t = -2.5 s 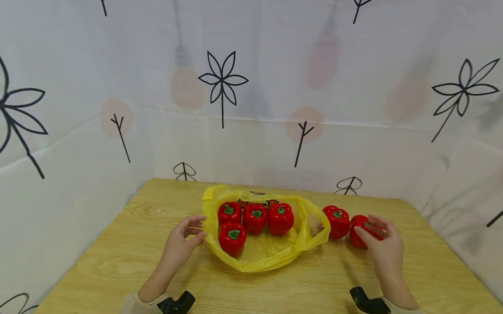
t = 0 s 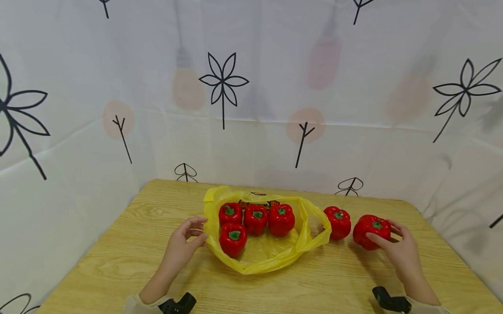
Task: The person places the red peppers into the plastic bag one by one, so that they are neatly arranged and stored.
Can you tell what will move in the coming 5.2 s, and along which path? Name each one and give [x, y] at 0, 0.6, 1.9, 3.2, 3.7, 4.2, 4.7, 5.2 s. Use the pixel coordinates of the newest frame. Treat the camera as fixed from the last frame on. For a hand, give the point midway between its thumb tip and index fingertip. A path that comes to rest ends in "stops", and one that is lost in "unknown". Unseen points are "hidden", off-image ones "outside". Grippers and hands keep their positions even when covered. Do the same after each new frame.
red bell pepper: [372, 232] [373, 225] [361, 218] [316, 219] [298, 221] [284, 226] [269, 232] [262, 238]
right hand: [389, 225] [390, 220] [377, 212] [330, 212] [311, 215] [295, 222] [278, 228] [269, 234]

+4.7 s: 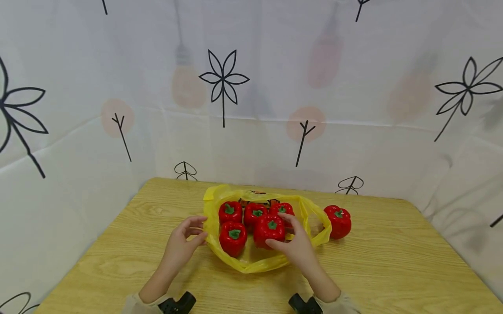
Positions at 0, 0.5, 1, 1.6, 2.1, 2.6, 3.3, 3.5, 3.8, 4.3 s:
red bell pepper: [270, 231] [262, 237] stops
right hand: [279, 227] [270, 233] [269, 235] [276, 230] [285, 228] [297, 226] [315, 223] [320, 222] [326, 219] [335, 217]

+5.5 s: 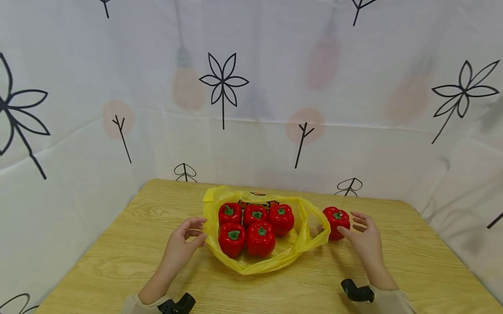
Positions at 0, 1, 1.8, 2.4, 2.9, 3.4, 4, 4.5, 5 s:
red bell pepper: [336, 223] [336, 223] [338, 219] [343, 213] [344, 207] [337, 204] [320, 209] [307, 215] [298, 224]
right hand: [354, 218] [346, 218] [349, 215] [355, 207] [356, 202] [350, 200] [332, 205] [318, 211] [307, 220]

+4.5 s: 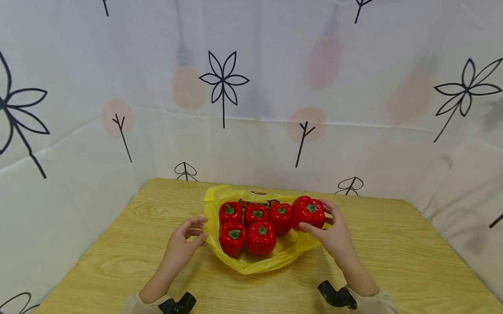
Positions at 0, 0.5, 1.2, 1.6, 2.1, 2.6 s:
red bell pepper: [308, 215] [298, 223] [290, 234] stops
right hand: [318, 211] [308, 219] [298, 230] [295, 234] [298, 231] [306, 223]

